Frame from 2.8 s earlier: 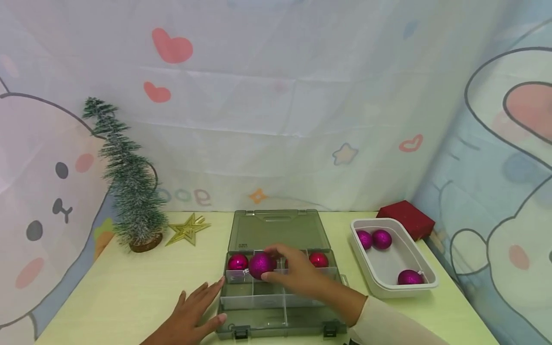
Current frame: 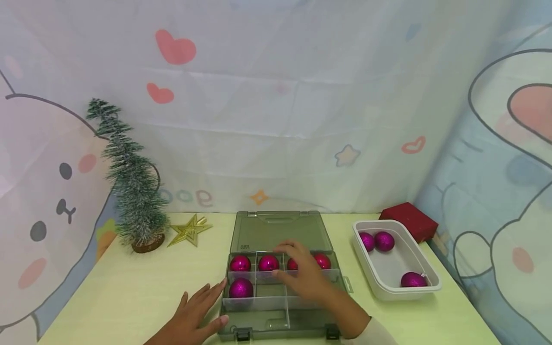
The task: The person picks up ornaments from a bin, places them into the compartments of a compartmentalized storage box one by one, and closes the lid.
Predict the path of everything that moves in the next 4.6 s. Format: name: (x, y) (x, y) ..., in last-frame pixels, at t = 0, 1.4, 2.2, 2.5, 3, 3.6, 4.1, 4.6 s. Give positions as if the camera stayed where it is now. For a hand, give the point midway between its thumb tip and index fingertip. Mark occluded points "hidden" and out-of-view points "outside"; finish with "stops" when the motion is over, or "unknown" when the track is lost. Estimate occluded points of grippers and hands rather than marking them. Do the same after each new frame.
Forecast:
purple glitter ball ornament: (384, 241) (384, 239) (384, 241) (384, 243) (386, 248) (389, 247) (391, 236) (373, 232)
right hand: (270, 256) (363, 227) (371, 237) (374, 238) (376, 241) (381, 237) (381, 226) (360, 227)

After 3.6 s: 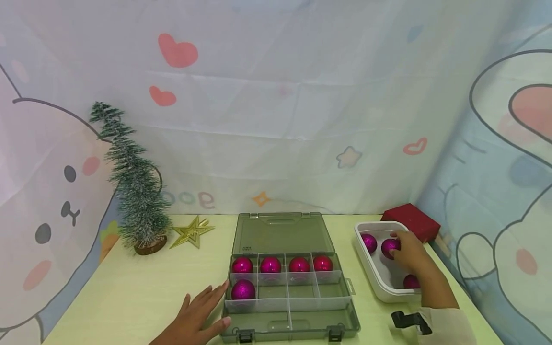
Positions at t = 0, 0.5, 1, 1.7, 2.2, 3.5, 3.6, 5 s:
purple glitter ball ornament: (391, 248) (393, 237) (375, 234) (337, 240) (313, 250) (276, 280) (276, 281) (273, 290)
right hand: (383, 238) (383, 228) (362, 229) (329, 234) (307, 241) (276, 271) (276, 271) (296, 261)

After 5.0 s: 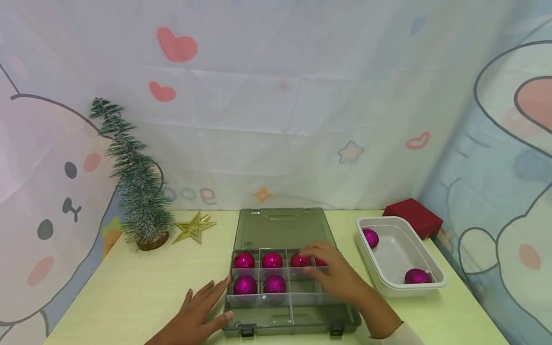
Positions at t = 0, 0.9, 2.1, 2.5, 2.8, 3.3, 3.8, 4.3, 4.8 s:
purple glitter ball ornament: (369, 239) (369, 239) (369, 238) (369, 239) (370, 238) (374, 237) (385, 228) (380, 228) (361, 233)
right hand: (297, 257) (350, 235) (363, 229) (364, 230) (363, 232) (369, 230) (381, 224) (375, 223) (360, 228)

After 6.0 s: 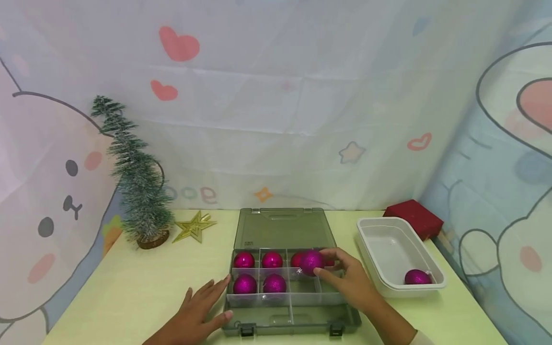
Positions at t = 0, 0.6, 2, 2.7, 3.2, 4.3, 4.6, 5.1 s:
purple glitter ball ornament: (312, 263) (309, 269) (306, 282) (301, 285) stops
right hand: (311, 256) (308, 263) (304, 273) (304, 272) (322, 268) (387, 258) (398, 255) (406, 259)

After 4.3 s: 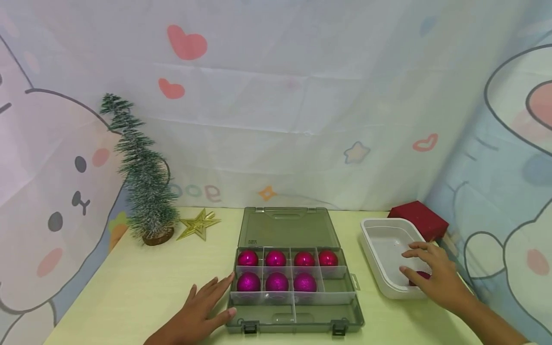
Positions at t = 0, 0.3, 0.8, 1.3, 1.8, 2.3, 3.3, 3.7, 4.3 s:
purple glitter ball ornament: (420, 279) (420, 279) (420, 279) (419, 280) (417, 279) (413, 262) (403, 255) (402, 255) (390, 258)
right hand: (391, 258) (402, 256) (410, 260) (408, 267) (406, 267) (403, 253) (390, 249) (390, 249) (379, 250)

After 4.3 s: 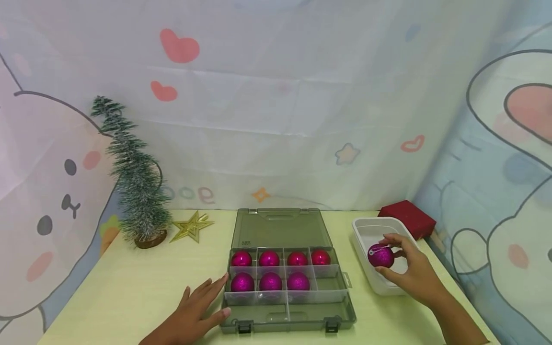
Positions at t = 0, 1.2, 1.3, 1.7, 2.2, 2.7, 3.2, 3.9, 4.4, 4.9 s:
purple glitter ball ornament: (380, 256) (338, 268) (337, 269) (334, 272) (331, 277) (328, 279) stops
left hand: (229, 283) (230, 283) (230, 283) (230, 282) (229, 281) (229, 266) (229, 256) (235, 243) stops
right hand: (370, 248) (331, 261) (331, 262) (328, 265) (325, 270) (321, 270) (324, 259) (327, 243) stops

